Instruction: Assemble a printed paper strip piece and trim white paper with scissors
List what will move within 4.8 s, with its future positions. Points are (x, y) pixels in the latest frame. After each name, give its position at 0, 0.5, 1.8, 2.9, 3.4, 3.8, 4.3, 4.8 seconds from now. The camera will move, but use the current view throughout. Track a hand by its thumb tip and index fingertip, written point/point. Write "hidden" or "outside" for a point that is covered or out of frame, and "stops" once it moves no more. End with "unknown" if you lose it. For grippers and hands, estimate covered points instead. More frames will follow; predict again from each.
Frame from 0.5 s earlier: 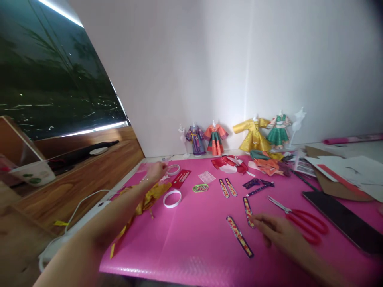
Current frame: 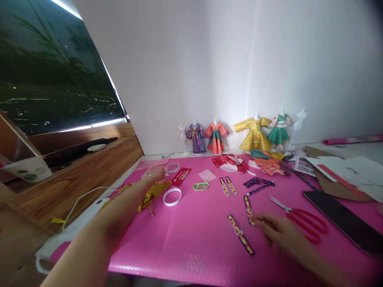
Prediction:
long floral paper strip with dark border: (241, 234) (241, 234) (247, 239) (255, 240) (249, 226) (241, 224) (241, 218) (256, 238)
left hand: (169, 173)/(168, 170) (173, 172)/(172, 169) (222, 214)/(227, 217) (234, 218)/(231, 221) (234, 231)/(240, 242) (230, 219)/(241, 216) (231, 208)/(234, 206) (235, 215)/(234, 213)
right hand: (254, 220)/(249, 222) (255, 219)/(250, 223) (272, 255)/(269, 260) (271, 242)/(273, 246) (250, 229)/(254, 228) (240, 229)/(243, 227) (247, 228)/(250, 224) (272, 242)/(265, 236)

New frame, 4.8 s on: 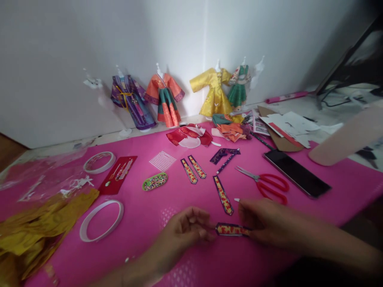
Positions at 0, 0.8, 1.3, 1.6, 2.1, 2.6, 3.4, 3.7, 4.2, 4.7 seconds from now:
long floral paper strip with dark border: (223, 195) (223, 195) (222, 190) (222, 190) (227, 183) stops
green oval tray of beads: (155, 182) (155, 182) (155, 182) (155, 182) (155, 182) (165, 191) (184, 209) (198, 231) (203, 230) (201, 228)
red-handled scissors: (263, 182) (263, 182) (263, 182) (263, 182) (258, 179) (257, 179) (255, 179) (255, 179) (257, 179) hidden
left hand: (213, 233)/(209, 219) (199, 218)/(202, 215) (200, 220)/(203, 217) (201, 220)/(204, 217) (202, 220)/(205, 216) (168, 186)/(174, 182) (179, 217)/(186, 199) (191, 238)/(203, 215) (196, 248)/(208, 220) (192, 241)/(200, 217)
right hand: (251, 230)/(245, 228) (243, 206)/(228, 204) (235, 194)/(223, 186) (235, 193)/(224, 183) (264, 181)/(261, 182) unknown

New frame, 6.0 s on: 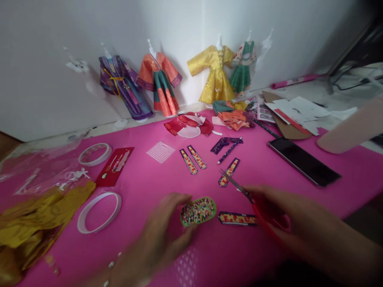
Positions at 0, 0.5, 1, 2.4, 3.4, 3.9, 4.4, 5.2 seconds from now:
red-handled scissors: (254, 201) (252, 216) (253, 216) (254, 218) (255, 217) (255, 216) (254, 220) (252, 225)
left hand: (190, 220)/(191, 199) (193, 230)/(195, 204) (191, 231)/(193, 204) (191, 224)/(194, 211) (192, 223)/(194, 206) (191, 222)/(193, 205) (191, 221)/(193, 203) (195, 231)/(199, 210)
right hand: (260, 214)/(242, 195) (265, 230)/(245, 209) (264, 228)/(243, 209) (269, 226)/(244, 214) (269, 230)/(243, 209) (270, 231)/(244, 208) unknown

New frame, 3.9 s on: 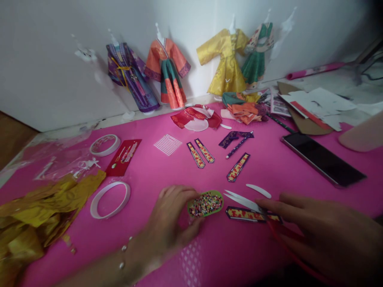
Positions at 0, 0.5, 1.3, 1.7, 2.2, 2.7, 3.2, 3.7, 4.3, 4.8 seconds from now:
long floral paper strip with dark border: (250, 215) (250, 215) (250, 215) (250, 215) (250, 215) (250, 215) (250, 215) (250, 215) (250, 215) (243, 223)
green oval tray of beads: (206, 204) (205, 203) (209, 211) (211, 214) (213, 216) (213, 217) (213, 217) (201, 198) stops
red-handled scissors: (266, 213) (264, 216) (262, 221) (263, 225) (264, 228) (264, 229) (264, 229) (273, 220) (275, 219) (268, 230)
left hand: (198, 214)/(201, 198) (198, 213)/(201, 196) (201, 223)/(206, 203) (204, 226)/(211, 206) (204, 227)/(211, 206) (203, 229)/(211, 208) (204, 229)/(212, 209) (194, 205)/(200, 193) outside/(245, 244) (221, 263)/(234, 253)

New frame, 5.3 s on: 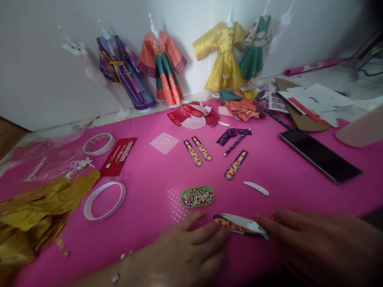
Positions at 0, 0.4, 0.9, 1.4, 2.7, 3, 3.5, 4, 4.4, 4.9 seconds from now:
long floral paper strip with dark border: (235, 227) (239, 229) (242, 236) (239, 236) (237, 236) (238, 236) (238, 236) (238, 226) stops
red-handled scissors: (262, 230) (263, 230) (262, 234) (257, 237) (257, 236) (256, 235) (256, 235) (269, 231) (271, 233) (272, 233)
left hand: (218, 272)/(228, 256) (220, 272)/(229, 258) (224, 278)/(232, 265) (224, 285)/(230, 263) outside/(230, 263) outside/(230, 263) (225, 286)/(230, 264) (221, 277)/(229, 255) (220, 272)/(228, 254) (195, 221)/(208, 210)
right hand: (291, 237)/(255, 228) (290, 237)/(257, 227) (288, 237)/(256, 230) (287, 240)/(252, 234) (283, 241)/(253, 236) (283, 241)/(251, 235) (282, 240)/(255, 238) (295, 236)/(263, 228) (289, 235)/(265, 229) (295, 233)/(264, 226)

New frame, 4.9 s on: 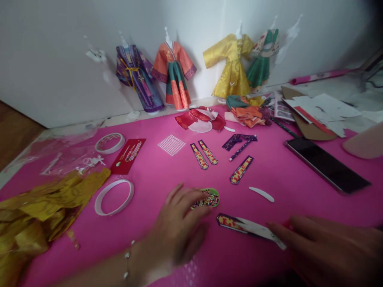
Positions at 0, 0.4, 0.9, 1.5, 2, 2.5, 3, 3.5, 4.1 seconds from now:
green oval tray of beads: (205, 199) (207, 202) (216, 219) (217, 220) (218, 220) (217, 219) (203, 198) stops
red-handled scissors: (277, 238) (265, 228) (259, 229) (260, 230) (260, 231) (261, 230) (265, 227) (266, 226) (259, 233)
left hand: (201, 222)/(215, 211) (204, 214)/(209, 197) (210, 229)/(217, 207) (210, 233)/(217, 210) (212, 232)/(218, 210) (212, 231)/(218, 210) (198, 207)/(204, 192) (217, 255)/(225, 249) (230, 284)/(234, 258)
right hand: (301, 240)/(268, 231) (290, 242)/(259, 228) (287, 242)/(256, 227) (289, 242)/(257, 229) (288, 242)/(256, 230) (291, 241)/(258, 228) (291, 242)/(260, 226) (292, 241)/(259, 223) (289, 247)/(254, 234)

